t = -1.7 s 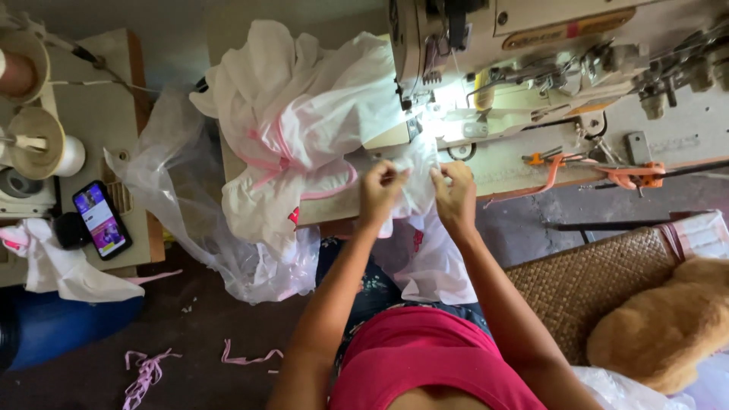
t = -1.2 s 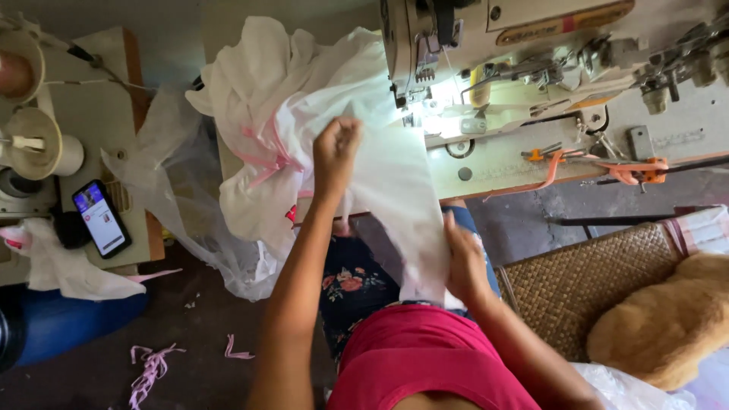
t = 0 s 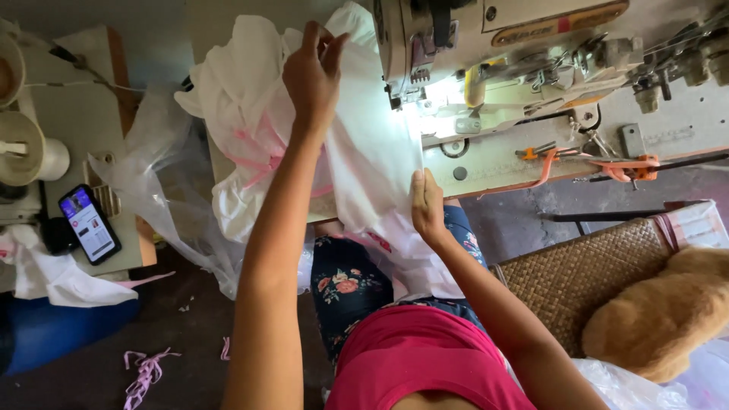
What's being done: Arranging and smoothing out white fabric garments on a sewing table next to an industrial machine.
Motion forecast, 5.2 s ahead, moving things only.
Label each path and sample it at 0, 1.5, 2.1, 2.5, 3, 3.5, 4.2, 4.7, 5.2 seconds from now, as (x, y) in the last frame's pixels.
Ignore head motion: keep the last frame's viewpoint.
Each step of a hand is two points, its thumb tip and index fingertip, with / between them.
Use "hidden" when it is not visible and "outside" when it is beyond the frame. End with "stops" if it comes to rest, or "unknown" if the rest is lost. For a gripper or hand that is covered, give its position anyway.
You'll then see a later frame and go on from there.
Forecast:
white garment with pink trim and print: (376, 171) (353, 139) (352, 144) (338, 117) (312, 101) (296, 91) (312, 78) stops
white garment with pink trim and print: hidden hidden (490, 278) (490, 278) (473, 238) (462, 214) (400, 193) (388, 196) (381, 174)
left hand: (346, 36)/(329, 48) (290, 79)/(291, 94) (303, 190)/(304, 192) (284, 146)/(286, 155) (266, 89)/(253, 89) (274, 104)/(233, 91) (357, 144)/(353, 152) (357, 130)/(346, 133) (345, 96)/(331, 98)
right hand: (420, 170)/(420, 191) (419, 164)/(418, 186) (423, 183)/(413, 195) (427, 206)/(423, 230) (425, 170)/(415, 175) (485, 249)/(484, 252) (434, 181)/(441, 168) (432, 205)/(420, 215) (427, 189)/(419, 201)

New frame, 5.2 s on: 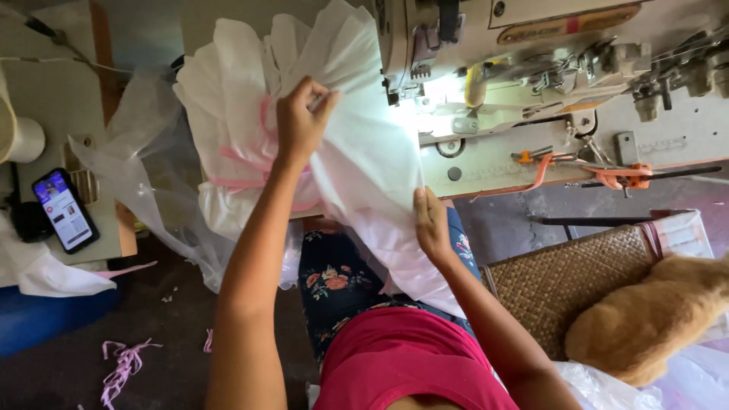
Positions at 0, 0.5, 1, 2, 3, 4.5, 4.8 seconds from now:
white garment with pink trim and print: (374, 177) (358, 161) (361, 160) (348, 127) (342, 99) (323, 67) (323, 67)
left hand: (339, 93)/(325, 95) (321, 16)/(308, 27) (319, 190)/(303, 184) (356, 166)/(301, 146) (276, 97)/(273, 110) (342, 143)/(333, 141) (349, 120)/(336, 122)
right hand: (421, 191)/(412, 204) (413, 178)/(412, 199) (416, 161)/(403, 172) (413, 151)/(401, 161) (418, 207)/(413, 231) (401, 183)/(411, 166) (426, 168)/(418, 167)

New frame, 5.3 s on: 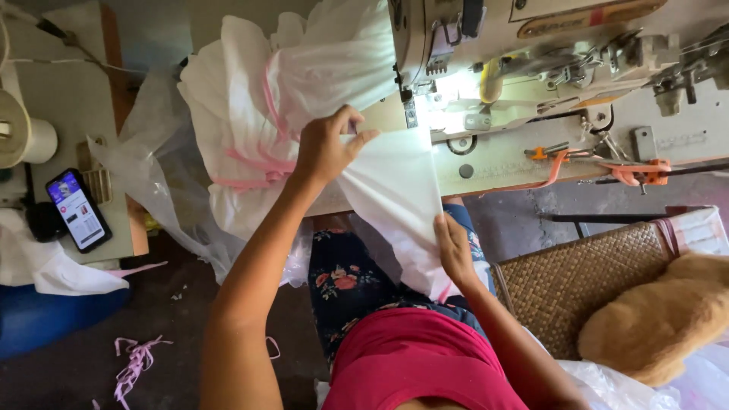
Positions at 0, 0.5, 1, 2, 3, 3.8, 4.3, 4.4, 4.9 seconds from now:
white garment with pink trim and print: (396, 194) (383, 163) (369, 138) (363, 125) (377, 164) (366, 150) (355, 103) (353, 91) (350, 71)
white garment with pink trim and print: hidden hidden hidden hidden hidden (500, 280) (500, 280) (500, 280) (511, 255)
left hand: (376, 134)/(358, 122) (366, 84)/(343, 80) (366, 178)/(340, 167) (291, 62)/(290, 80) (351, 202)/(349, 199) (290, 148)/(289, 168) (276, 68)/(271, 94) (273, 50)/(265, 81) (324, 61)/(294, 60)
right hand: (440, 217)/(424, 224) (426, 180)/(423, 200) (422, 143)/(412, 158) (427, 182)/(425, 204) (427, 134)/(423, 157) (433, 207)/(423, 226) (438, 216)/(433, 241) (436, 201)/(432, 225) (445, 157)/(426, 168)

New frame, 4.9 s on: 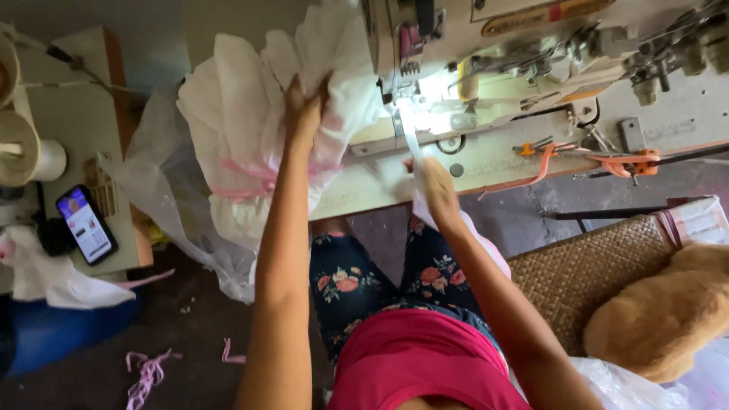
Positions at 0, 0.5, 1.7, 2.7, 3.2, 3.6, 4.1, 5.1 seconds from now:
white garment with pink trim and print: (336, 85) (313, 100) (313, 100) (313, 100) hidden hidden hidden hidden
white garment with pink trim and print: (484, 248) (504, 227) (388, 206) (365, 183) (369, 188) (355, 164) (342, 139) (335, 117)
left hand: (310, 77)/(283, 79) (294, 138)/(295, 135) (349, 154)/(343, 167) (315, 82)/(298, 82) (304, 184)/(305, 188) (282, 117)/(285, 126) (343, 173)/(296, 157) (274, 119)/(275, 128)
right hand: (431, 161)/(414, 173) (515, 226)/(512, 227) (434, 219)/(423, 228) (411, 163)/(413, 183) (423, 186)/(409, 195) (422, 203)/(410, 222) (413, 160)/(403, 169) (421, 206)/(416, 236)

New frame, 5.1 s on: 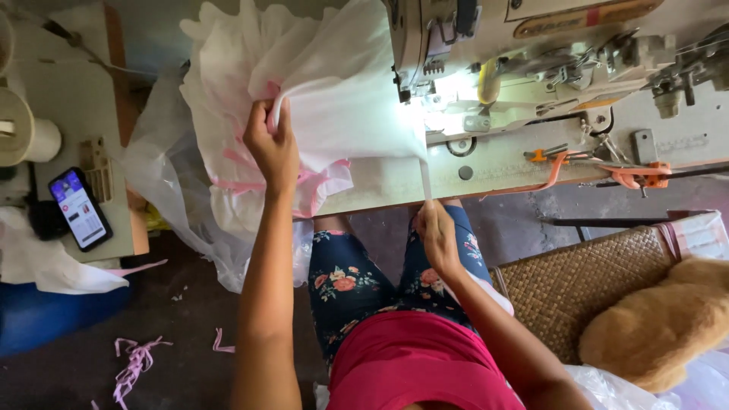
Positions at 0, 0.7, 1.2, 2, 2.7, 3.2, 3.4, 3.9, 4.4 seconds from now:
white garment with pink trim and print: (347, 102) (326, 88) (331, 86) (331, 86) (331, 86) hidden hidden hidden hidden
white garment with pink trim and print: (492, 296) (482, 271) (421, 222) (397, 201) (378, 172) (375, 156) (369, 143) (370, 157) (358, 134)
left hand: (283, 100)/(283, 110) (273, 99)/(228, 71) (355, 169)/(369, 173) (357, 140)/(341, 143) (341, 63)/(319, 77) (354, 100)/(311, 73) (354, 194)/(341, 191) (306, 122)/(301, 132) (330, 125)/(278, 113)
right hand: (428, 202)/(422, 232) (489, 243)/(484, 245) (369, 331)/(347, 302) (443, 216)/(430, 230) (429, 196)/(427, 216) (422, 153)/(419, 170) (425, 151)/(412, 165) (431, 190)/(415, 206) (426, 150)/(415, 165)

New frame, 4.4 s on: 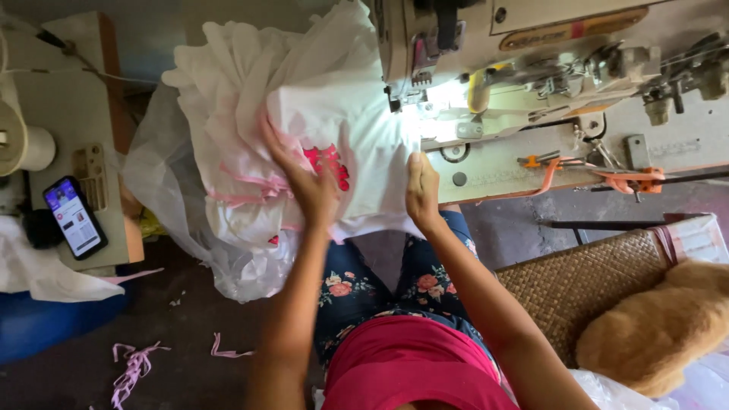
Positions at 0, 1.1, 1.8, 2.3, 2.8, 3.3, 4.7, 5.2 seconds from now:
white garment with pink trim and print: (347, 142) (342, 122) (314, 96) (307, 118) stops
white garment with pink trim and print: hidden (482, 302) (456, 257) (412, 242) (409, 236) (400, 218) (379, 158) (364, 167)
left hand: (321, 133)/(268, 121) (276, 101)/(274, 112) (262, 84)/(252, 74) (334, 161)/(375, 174) (396, 151)/(385, 148) (376, 115)/(372, 114) (380, 170)/(343, 155) (320, 141)/(313, 139)
right hand: (419, 156)/(408, 171) (426, 218)/(416, 247) (462, 259)/(472, 250) (415, 285)/(407, 267) (424, 173)/(427, 171) (431, 180)/(423, 181) (416, 155)/(404, 166) (423, 195)/(408, 208)

